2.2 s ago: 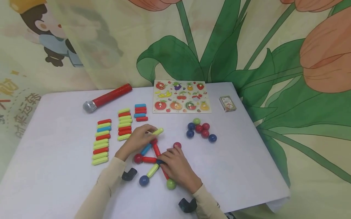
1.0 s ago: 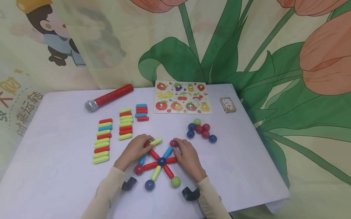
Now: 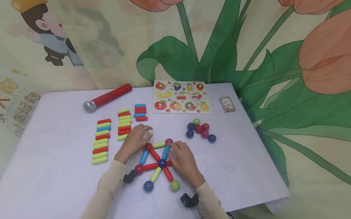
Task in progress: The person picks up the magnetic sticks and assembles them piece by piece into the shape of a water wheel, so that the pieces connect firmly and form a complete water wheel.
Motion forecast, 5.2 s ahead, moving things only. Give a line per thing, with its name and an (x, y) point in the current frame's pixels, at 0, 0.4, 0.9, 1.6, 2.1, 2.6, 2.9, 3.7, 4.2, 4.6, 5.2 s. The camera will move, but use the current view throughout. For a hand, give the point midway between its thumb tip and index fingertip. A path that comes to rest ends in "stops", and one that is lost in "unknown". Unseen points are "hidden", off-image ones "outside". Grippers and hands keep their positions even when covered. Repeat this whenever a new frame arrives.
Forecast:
lime green magnetic stick: (159, 145) (165, 141) (160, 142) (146, 158) (147, 157) (147, 159) (146, 160) (147, 157) (147, 157) (146, 159) (154, 177)
red magnetic stick: (141, 119) (143, 120) (155, 135) (154, 148) (163, 141) (162, 144) (162, 143) (160, 144) (160, 144) (159, 144) (148, 159)
blue magnetic stick: (140, 115) (140, 115) (140, 115) (140, 115) (140, 115) (140, 115) (140, 115) (140, 116) (144, 119) (157, 138) (154, 147)
left hand: (151, 134) (142, 122) (153, 138) (153, 151) (163, 144) (161, 147) (161, 146) (138, 117) (144, 122) (155, 141) (152, 151)
right hand: (166, 151) (161, 163) (161, 163) (161, 164) (161, 164) (171, 150) (169, 147) (165, 163) stops

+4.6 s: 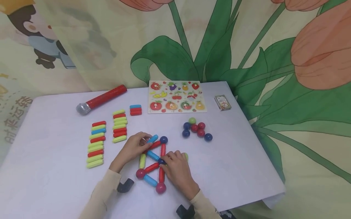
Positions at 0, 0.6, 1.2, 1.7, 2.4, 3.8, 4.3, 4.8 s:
lime green magnetic stick: (143, 161) (151, 178) (150, 178) (150, 178) stops
red magnetic stick: (155, 145) (144, 160) stops
blue magnetic stick: (153, 139) (149, 149) (159, 142) (158, 143) stops
red magnetic stick: (136, 113) (136, 113) (136, 113) (136, 113) (136, 113) (136, 113) (139, 115) (151, 136)
left hand: (151, 142) (148, 153) (159, 145) (155, 146) (155, 146) (135, 114) (138, 117) (150, 139)
right hand: (160, 163) (161, 163) (161, 163) (173, 149) (167, 146) (157, 167) stops

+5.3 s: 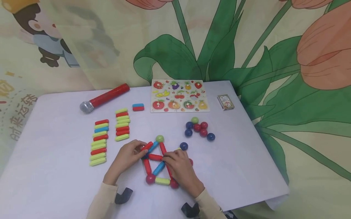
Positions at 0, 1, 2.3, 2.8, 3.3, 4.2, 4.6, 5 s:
lime green magnetic stick: (162, 181) (171, 182) (173, 182) (173, 182) (170, 184) (170, 184) (170, 184) hidden
red magnetic stick: (148, 167) (153, 177) (153, 178) (152, 178) (152, 179) (152, 179) (152, 179) (161, 184)
blue magnetic stick: (154, 147) (147, 159) (146, 162) (146, 161) (146, 158) (146, 158) (146, 159) (147, 169)
red magnetic stick: (147, 147) (162, 141) (161, 143) (162, 143) (160, 144) (160, 144) (160, 144) hidden
red magnetic stick: (138, 109) (138, 109) (138, 109) (138, 109) (139, 109) (155, 123) (156, 136) (151, 147)
left hand: (147, 150) (161, 144) (159, 145) (158, 141) (138, 110) (154, 125) (156, 138) (150, 149)
right hand: (163, 163) (162, 164) (169, 146) (167, 149) (163, 164) stops

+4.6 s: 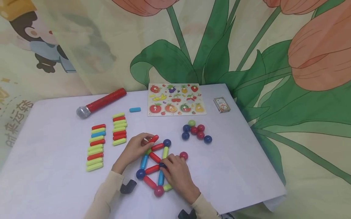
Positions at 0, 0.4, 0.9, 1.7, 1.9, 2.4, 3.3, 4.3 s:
red magnetic stick: (150, 182) (159, 187) (170, 190) stops
blue magnetic stick: (144, 162) (144, 172) (151, 184) stops
red magnetic stick: (157, 147) hidden hidden (147, 166) stops
red magnetic stick: (154, 139) (148, 150) (149, 161) (160, 146) (160, 146) (160, 146) (161, 149) (159, 149)
left hand: (153, 141) (148, 152) (150, 163) (160, 148) (161, 149) (160, 149) (160, 152) (153, 152)
right hand: (159, 167) (159, 168) (160, 169) (161, 167) (164, 158) (166, 153) (167, 152) (164, 169)

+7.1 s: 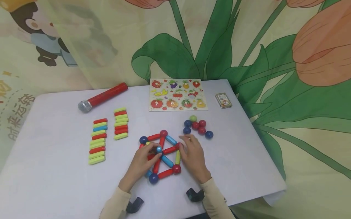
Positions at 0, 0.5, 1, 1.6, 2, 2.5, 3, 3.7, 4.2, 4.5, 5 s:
dark blue magnetic ball: (187, 131) (183, 135) (159, 147) (159, 147) (159, 147) (159, 147) (159, 147) (161, 147) (162, 148) (160, 147) (158, 147)
lime green magnetic stick: (121, 136) (121, 136) (121, 136) (121, 136) (121, 136) (122, 136) (124, 139) (163, 143) (174, 144) (177, 142) (173, 140)
left hand: (160, 152) (160, 153) (160, 154) (159, 154) (136, 142) (121, 139) (123, 141) (162, 146) (170, 149) (166, 149) (163, 148)
right hand: (178, 142) (181, 136) (158, 147) (160, 148) (180, 149) (184, 151) (184, 150) (174, 142) (173, 144) (177, 142) (174, 139)

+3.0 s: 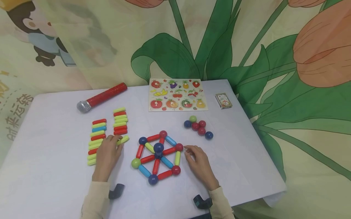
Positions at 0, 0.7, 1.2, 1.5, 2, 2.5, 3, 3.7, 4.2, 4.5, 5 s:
lime green magnetic stick: (123, 140) (162, 144) (174, 145) (177, 143) (173, 141) (169, 142) stops
red magnetic stick: (120, 132) (120, 132) (120, 132) (120, 132) (120, 132) (120, 132) (120, 132) (122, 134) (131, 136) (151, 136) (179, 142)
left hand: (122, 142) (161, 147) (169, 150) (165, 150) (162, 149) (162, 149) (151, 142) (119, 136) (131, 139) (150, 140) (172, 147)
right hand: (184, 151) (174, 143) (173, 145) (176, 143) (173, 140) (170, 138) (177, 138) (187, 145) (187, 146) (183, 144) (176, 142)

